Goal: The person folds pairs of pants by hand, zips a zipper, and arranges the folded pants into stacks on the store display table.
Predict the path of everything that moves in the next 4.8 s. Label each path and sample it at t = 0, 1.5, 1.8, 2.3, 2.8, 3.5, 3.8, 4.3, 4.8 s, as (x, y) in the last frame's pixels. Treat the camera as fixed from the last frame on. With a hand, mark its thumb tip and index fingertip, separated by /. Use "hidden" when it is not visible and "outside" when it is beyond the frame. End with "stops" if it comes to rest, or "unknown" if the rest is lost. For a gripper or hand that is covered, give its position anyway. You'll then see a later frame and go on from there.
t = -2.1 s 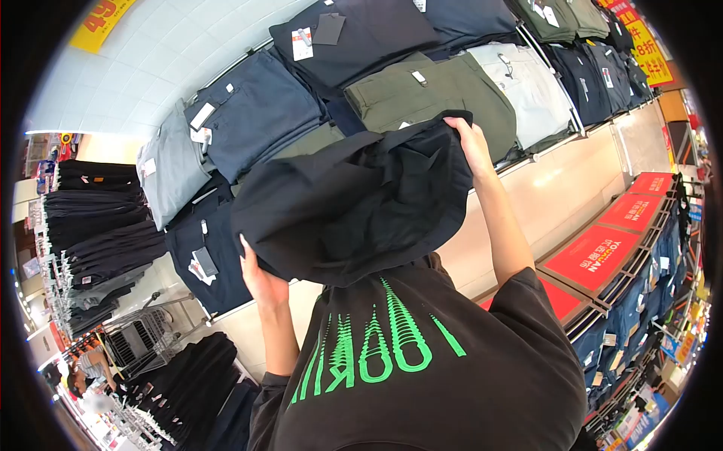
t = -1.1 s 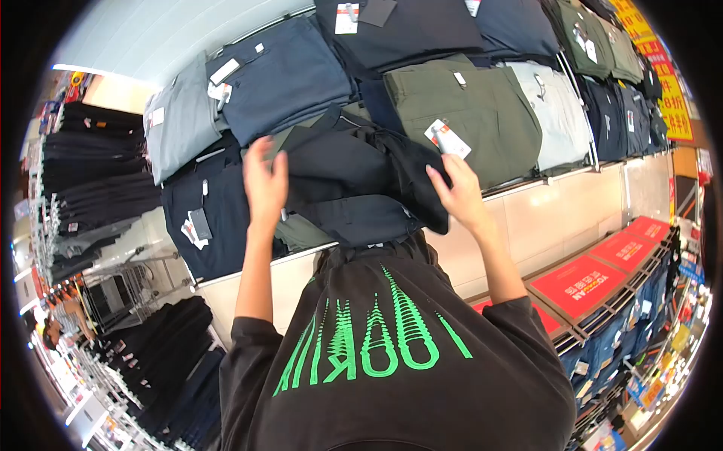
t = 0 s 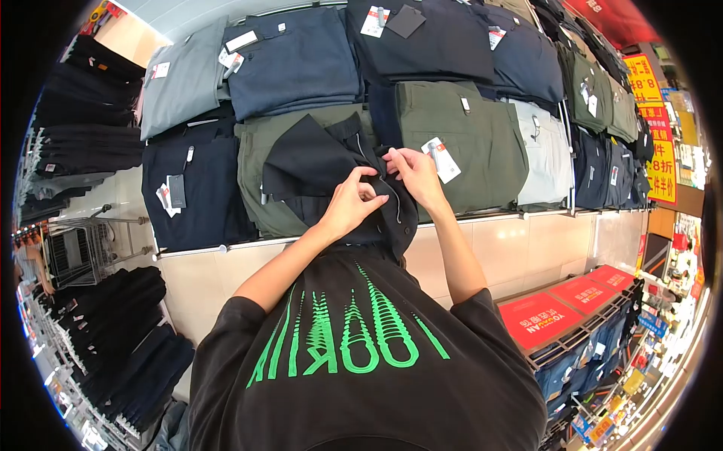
black trousers: (339, 175) (342, 174) (341, 175) (334, 175) (325, 182) (329, 182) (330, 187) (324, 179) (324, 188)
left hand: (386, 200)/(374, 174) (382, 202)/(377, 197) (370, 209)/(362, 205) (362, 207)/(357, 191) (352, 211)/(345, 199) (350, 216)/(346, 207) (344, 221)/(342, 212) (327, 199)/(328, 190) (308, 200)/(303, 187)
right hand: (388, 155)/(388, 160) (389, 182)/(393, 188) (384, 194)/(389, 198) (405, 185)/(405, 185) (366, 198)/(368, 202) (371, 195)/(374, 201) (367, 200)/(369, 201) (382, 223)/(383, 211) (282, 234)/(278, 227)

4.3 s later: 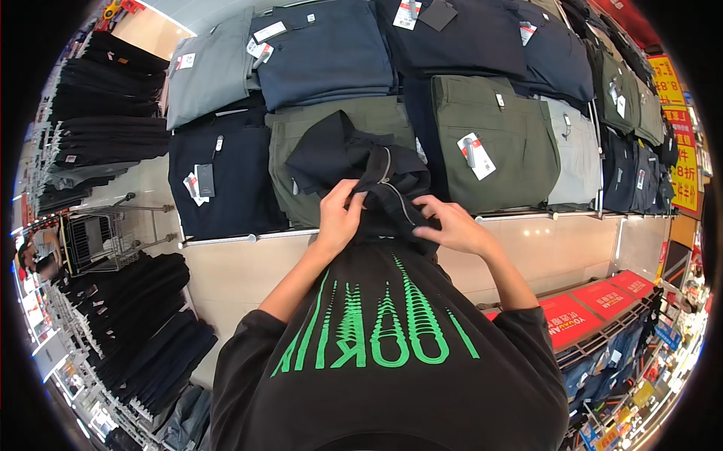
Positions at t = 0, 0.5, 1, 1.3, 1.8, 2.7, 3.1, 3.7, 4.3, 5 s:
black trousers: (361, 171) (361, 180) (358, 184) (364, 184) (373, 167) (377, 162) (378, 159) (385, 165) (382, 169) (385, 173)
left hand: (364, 191)/(366, 183) (342, 192)/(337, 179) (348, 191)/(348, 181) (367, 171)/(375, 166) (373, 133)/(391, 127) (371, 129)/(383, 122) (377, 121)/(386, 120) (395, 119)/(405, 124) (402, 137)/(406, 141) (404, 133)/(411, 141)
right hand: (419, 218)/(420, 206) (320, 226)/(315, 219) (383, 158)/(390, 164) (384, 176)/(382, 166) (399, 182)/(397, 163) (391, 166)/(392, 157) (397, 160)/(397, 151) (407, 127)/(410, 126) (411, 129)/(412, 134) (419, 130)/(422, 130)

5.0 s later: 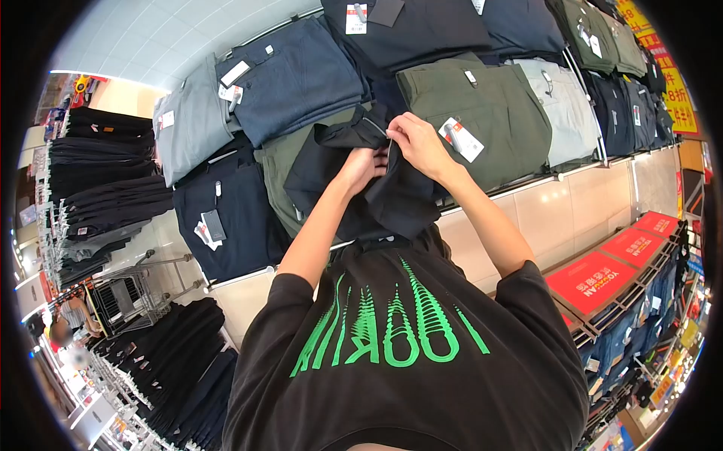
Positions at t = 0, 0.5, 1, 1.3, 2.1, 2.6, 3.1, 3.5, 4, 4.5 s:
black trousers: (373, 180) (367, 177) (372, 179) (372, 180) (375, 185) (372, 184) (347, 176) (351, 177) (352, 177) (367, 186)
left hand: (382, 137)/(392, 142) (368, 139)/(361, 135) (366, 141)/(348, 128) (362, 178)/(355, 200) (376, 124)/(368, 125) (374, 155)/(364, 154) (349, 164)/(385, 172) (359, 172)/(367, 199) (358, 193)/(364, 226) (394, 129)/(385, 137)
right hand: (393, 131)/(396, 130) (398, 143)/(400, 140) (398, 152)/(401, 151) (389, 158)/(389, 154) (379, 165)/(380, 164) (390, 155)/(393, 155) (382, 167)/(385, 165) (381, 150)/(385, 151) (379, 136)/(384, 138) (390, 142)/(393, 141)

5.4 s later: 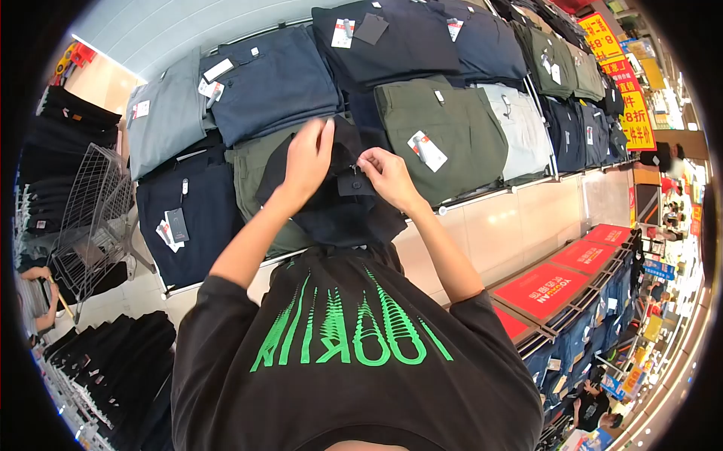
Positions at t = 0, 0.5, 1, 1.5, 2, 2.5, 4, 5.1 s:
black trousers: (337, 186) (320, 181) (327, 179) (329, 183) (330, 189) (330, 184) (298, 183) (252, 163)
left hand: (338, 127)/(327, 134) (328, 165)/(341, 196) (331, 179)/(342, 219) (327, 176)/(321, 198) (316, 143)/(307, 168) (317, 179)/(296, 211) (251, 163)/(248, 145) (268, 199)/(268, 195)
right hand: (362, 162)/(363, 162) (349, 172)/(350, 171) (358, 135)/(361, 139) (361, 141)/(364, 140) (348, 150)/(353, 149) (355, 161)/(359, 161) (388, 180)/(380, 178) (306, 185)/(309, 177)

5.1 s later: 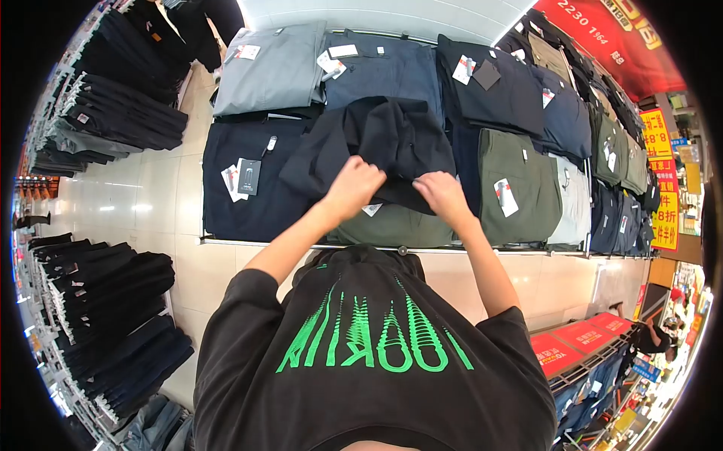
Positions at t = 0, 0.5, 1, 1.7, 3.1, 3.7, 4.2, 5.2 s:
black trousers: (373, 149) (372, 159) (386, 165) (397, 175) (412, 170) (392, 175) (396, 176) (386, 175)
left hand: (375, 187)/(377, 184) (348, 204)/(336, 161) (376, 214)/(393, 195) (361, 197)/(351, 191) (339, 136)/(362, 139) (350, 152)/(342, 150) (359, 165)/(357, 163) (357, 127)/(355, 121)
right hand: (415, 188)/(420, 183) (417, 214)/(400, 196) (448, 227)/(437, 205) (450, 188)/(446, 191) (481, 144)/(459, 147) (432, 156)/(443, 149) (440, 165)/(450, 160) (385, 117)/(383, 115)

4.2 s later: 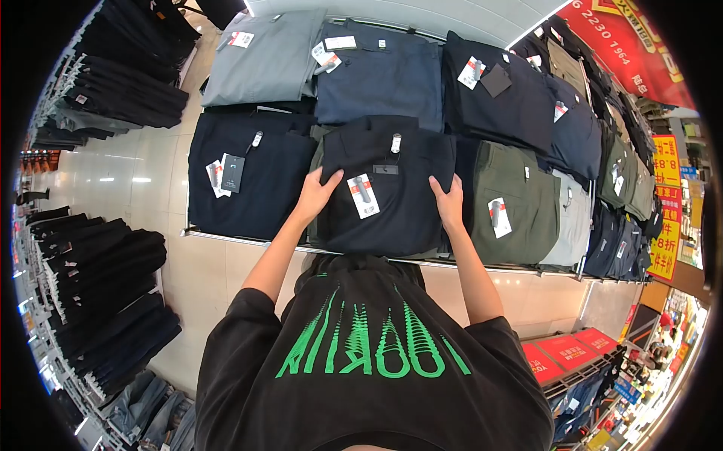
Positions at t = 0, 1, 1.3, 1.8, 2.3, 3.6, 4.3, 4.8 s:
black trousers: (382, 186) (371, 183) (367, 180) (365, 185) (368, 175) (379, 173) (382, 179) (377, 177)
left hand: (341, 173)/(340, 170) (345, 130)/(343, 123) (348, 134)/(348, 131) (340, 127)/(336, 123) (321, 118)/(314, 118) (372, 212)/(362, 182) (354, 240)/(365, 244) (303, 232)/(320, 220)
right hand: (431, 177)/(443, 171) (377, 120)/(375, 117) (358, 121)/(359, 110) (366, 129)/(361, 131) (415, 101)/(414, 102) (418, 196)/(424, 189) (428, 212)/(421, 208) (410, 166)/(402, 171)

